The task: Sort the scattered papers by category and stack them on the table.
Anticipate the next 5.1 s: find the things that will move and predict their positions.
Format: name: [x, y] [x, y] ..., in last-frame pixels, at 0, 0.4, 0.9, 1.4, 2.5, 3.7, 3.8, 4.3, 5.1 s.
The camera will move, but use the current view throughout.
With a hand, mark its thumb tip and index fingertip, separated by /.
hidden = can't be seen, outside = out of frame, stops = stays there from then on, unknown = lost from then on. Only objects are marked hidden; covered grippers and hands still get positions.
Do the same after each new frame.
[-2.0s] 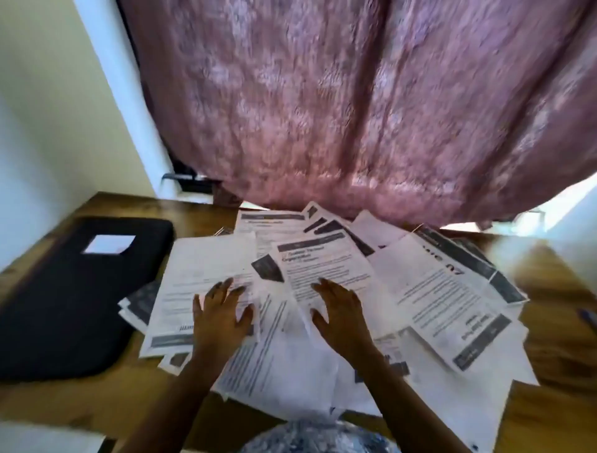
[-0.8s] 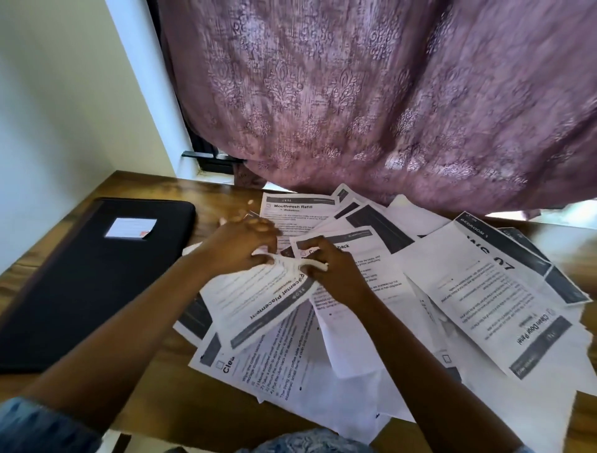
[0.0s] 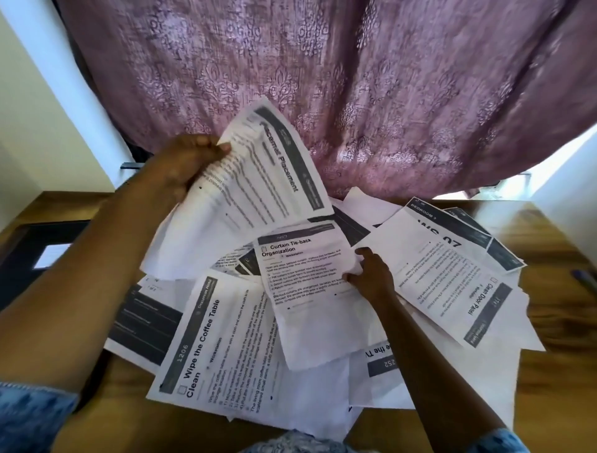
Placemat Placement sheet: [241, 191] [235, 220] [228, 190] [267, 257] [316, 331] [299, 357] [294, 355] [350, 361] [358, 337]
Curtain Tie-back Organization sheet: [312, 290] [315, 288] [330, 288] [329, 296] [233, 283] hidden hidden hidden hidden
Wipe the Coffee Table sheet: [252, 360] [252, 360] [252, 360] [252, 360] [253, 409] hidden hidden hidden hidden
WS 13 sheet: [347, 224] [347, 224] [347, 224] [347, 224] [347, 224] [347, 224] [347, 224] [347, 224] [281, 250]
left hand: [231, 148]/[235, 151] [211, 190]/[223, 194] [191, 178]/[204, 179] [233, 260]/[238, 259] [157, 387]/[163, 391] [217, 358]/[192, 343] [212, 352]/[204, 345] [295, 312]/[291, 306] [214, 232]/[215, 224]
right hand: [342, 275]/[357, 252] [348, 273]/[357, 255] [345, 275]/[354, 263] [345, 266]/[352, 265] [311, 285]/[299, 269] [267, 300]/[268, 278] [270, 299]/[269, 270] [350, 305]/[342, 291] [366, 266]/[361, 265]

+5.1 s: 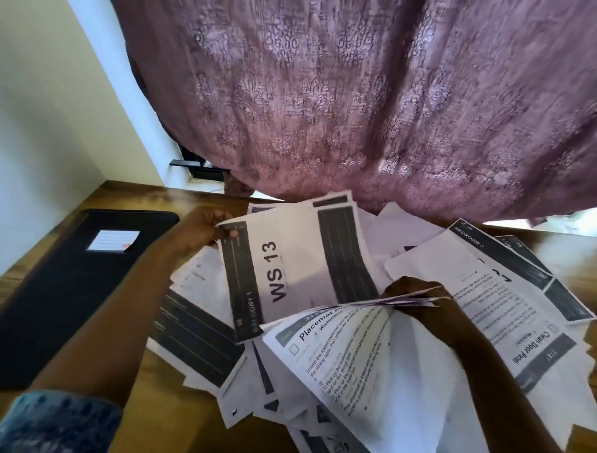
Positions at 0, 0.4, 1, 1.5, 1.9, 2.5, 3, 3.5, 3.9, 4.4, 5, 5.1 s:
Placemat Placement sheet: [364, 374] [318, 310] [293, 306] [320, 262] [276, 254] [208, 251] [214, 294] [190, 302] hidden hidden hidden hidden
WS 13 sheet: [297, 266] [229, 296] [226, 261] hidden hidden hidden hidden hidden hidden hidden hidden hidden
Mouthwash Refill sheet: [280, 228] [280, 228] [280, 228] [251, 256] hidden hidden hidden hidden hidden hidden hidden hidden
Wipe the TV Stand sheet: [390, 377] [390, 377] [390, 377] [390, 377] [390, 377] [356, 366] [351, 333] [286, 258] [213, 302] [199, 297] stops
Clean Door Panel sheet: [494, 313] [494, 313] [494, 313] [494, 313] [494, 313] [494, 313] [494, 313] [494, 313] [494, 313] [476, 298] [464, 321] [463, 310]
WS 07 sheet: [494, 262] [494, 262] [494, 262] [494, 262] [494, 262] [494, 262] [494, 262] [494, 262] [494, 262] [494, 262] [458, 239] [457, 234]
left hand: [237, 237]/[238, 229] [266, 232]/[255, 233] [263, 216]/[267, 227] [236, 217]/[240, 230] [255, 249]/[256, 235] [181, 257]/[188, 244] [183, 289]/[187, 276] [234, 280]/[237, 279] [191, 304]/[155, 261] [439, 297]/[438, 270] [462, 239]/[445, 235] [476, 242]/[467, 241]
right hand: [386, 296]/[380, 293] [325, 263]/[332, 248] [295, 263]/[297, 239] [353, 237]/[358, 235] [304, 239]/[317, 232] [310, 280]/[312, 258] [351, 258]/[353, 244] [336, 267]/[344, 262] [299, 321]/[320, 310] [460, 316]/[481, 295] [489, 295]/[471, 286] [479, 284]/[464, 279]

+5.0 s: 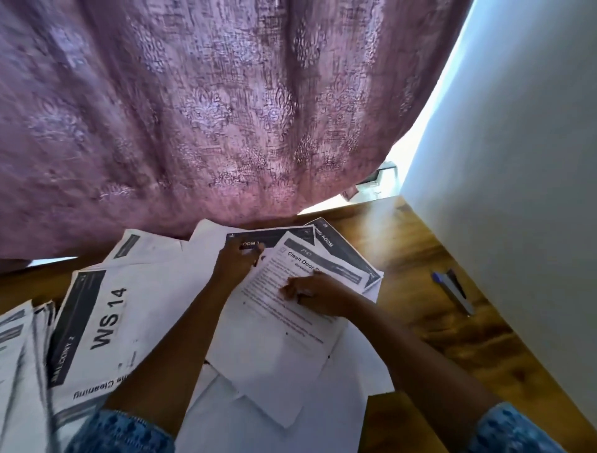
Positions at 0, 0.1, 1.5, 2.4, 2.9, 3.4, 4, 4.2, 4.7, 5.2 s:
Clean Door Panel sheet: [285, 327] [278, 318] [303, 313] [134, 380] [148, 403] [107, 441] hidden hidden hidden hidden
WS 07 sheet: [271, 240] [263, 238] [293, 396] [217, 368] hidden hidden hidden hidden hidden hidden
Place Eggs into Egg Holder sheet: [308, 425] [308, 425] [308, 425] [311, 375] [213, 403] [218, 388] [151, 387] [157, 391] stops
Organize Napkins sheet: hidden hidden hidden hidden [305, 334] [305, 334] [305, 334] [305, 334] [305, 359] [275, 359]
left hand: [264, 242]/[256, 241] [272, 243]/[271, 242] [260, 284]/[252, 294] [96, 411]/[90, 397] [80, 400]/[79, 404] [211, 394]/[241, 399] [109, 387]/[58, 362] [177, 365]/[149, 331] [215, 367]/[201, 338] [208, 360]/[203, 339]
right hand: [296, 293]/[284, 288] [286, 285]/[276, 283] [343, 301]/[364, 285] [325, 302]/[325, 275] [221, 400]/[211, 391] [245, 436]/[253, 436] [185, 450]/[189, 401] [275, 301]/[283, 264] [273, 264]/[266, 241] [252, 249]/[240, 242]

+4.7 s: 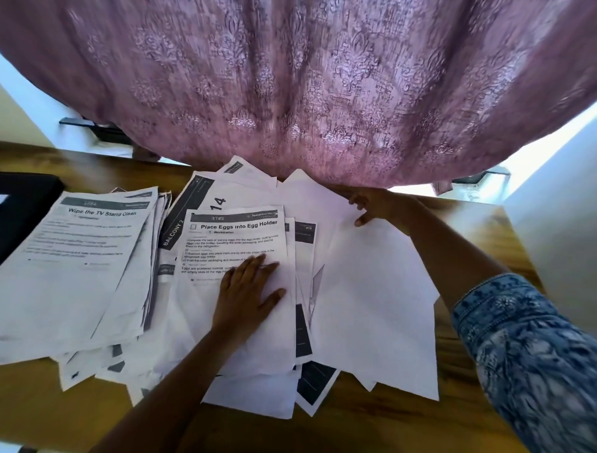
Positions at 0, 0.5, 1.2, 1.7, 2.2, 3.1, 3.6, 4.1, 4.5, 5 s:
Organize Napkins sheet: [375, 304] [369, 282] [210, 291] [209, 300] [208, 288] [60, 283] outside outside hidden hidden
WS 18 Living Room sheet: [305, 245] [305, 245] [305, 245] [305, 245] [301, 242] [153, 200] [80, 271] stops
WS 14 Balcony sheet: [215, 201] [215, 201] [215, 201] [215, 201] [215, 201] [215, 201] [215, 201] [206, 210] [103, 254] [65, 259]
Bedside Table Cleaning sheet: [199, 268] [199, 268] [199, 268] [199, 268] [199, 268] [199, 268] [199, 268] [199, 268] [199, 268] [193, 229]
left hand: [281, 288]/[273, 262] [279, 280]/[274, 264] [211, 222]/[199, 202] [214, 243]/[205, 239] [205, 261]/[200, 243] [43, 253]/[17, 227] [47, 247]/[64, 236] [89, 272]/[96, 244] [2, 205]/[62, 225] [44, 266]/[12, 225]
right hand: [350, 226]/[349, 204] [344, 202]/[333, 192] [269, 224]/[273, 204] [270, 243]/[265, 221] [300, 227]/[313, 214] [173, 148]/[202, 87] [122, 228]/[141, 191] [175, 225]/[192, 221] [58, 177]/[70, 189] [165, 283]/[189, 247]

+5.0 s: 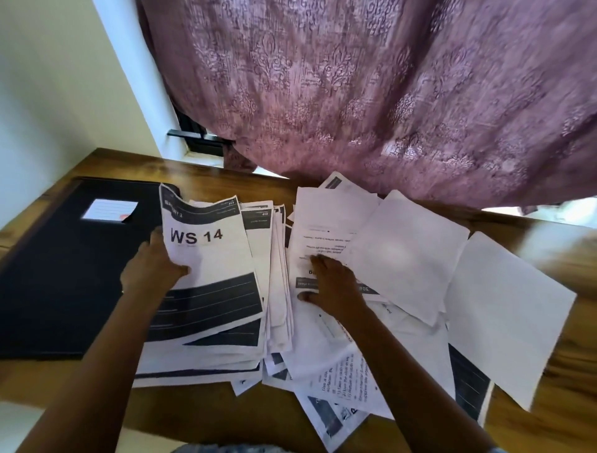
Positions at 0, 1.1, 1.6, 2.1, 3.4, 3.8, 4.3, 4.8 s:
WS 14 Balcony sheet: [207, 266] [187, 225] [196, 221] [197, 203] [258, 128] hidden hidden hidden
Bedside Table Cleaning sheet: [326, 243] [187, 316] [215, 305] [219, 300] [301, 192] [472, 223] [539, 330] [552, 330]
Returning Things sheet: [406, 254] [406, 254] [406, 254] [406, 254] [406, 254] [406, 254] [400, 247] [379, 220]
left hand: [189, 273]/[160, 232] [167, 275]/[161, 253] [195, 272]/[159, 249] [185, 268]/[148, 247] [290, 199]/[274, 185] [418, 229]/[410, 218] [421, 300]/[415, 276] [374, 231]/[360, 225]
right hand: [299, 293]/[313, 259] [250, 246]/[234, 238] [262, 263]/[277, 247] [251, 269]/[257, 256] [339, 213]/[343, 200] [534, 242]/[539, 230] [590, 333]/outside [443, 322]/[452, 277]

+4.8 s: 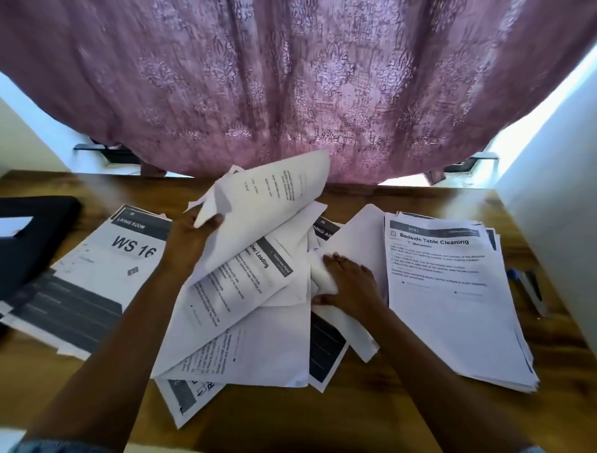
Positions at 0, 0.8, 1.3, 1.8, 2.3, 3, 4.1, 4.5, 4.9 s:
Returning Things sheet: [261, 205] [146, 215] [123, 295] [46, 329] [130, 308] hidden hidden hidden hidden
WS 11 Kitchen sheet: [354, 271] [348, 172] [210, 263] [169, 310] [205, 277] [100, 218] [92, 268] [102, 291] [106, 308]
WS 16 Living Room sheet: [98, 280] [98, 280] [98, 280] [98, 280] [110, 283] outside outside outside [29, 275]
Return Dining Chairs sheet: [209, 248] [209, 248] [209, 248] [209, 248] [209, 248] [209, 248] [257, 288] [293, 288] [161, 323]
left hand: [221, 215]/[216, 211] [94, 180]/[104, 179] [148, 242]/[151, 252] [130, 265]/[136, 251] [115, 246]/[103, 237] outside/[8, 180] [49, 283]/[47, 278] [60, 313]/[55, 298] [77, 306]/[82, 299]
right hand: [312, 295]/[328, 252] [385, 119]/[355, 122] [255, 227]/[258, 230] [162, 264]/[168, 215] [209, 243]/[224, 225] [135, 201]/[158, 181] [214, 242]/[217, 244] [210, 285]/[222, 260] [101, 236]/[109, 251]

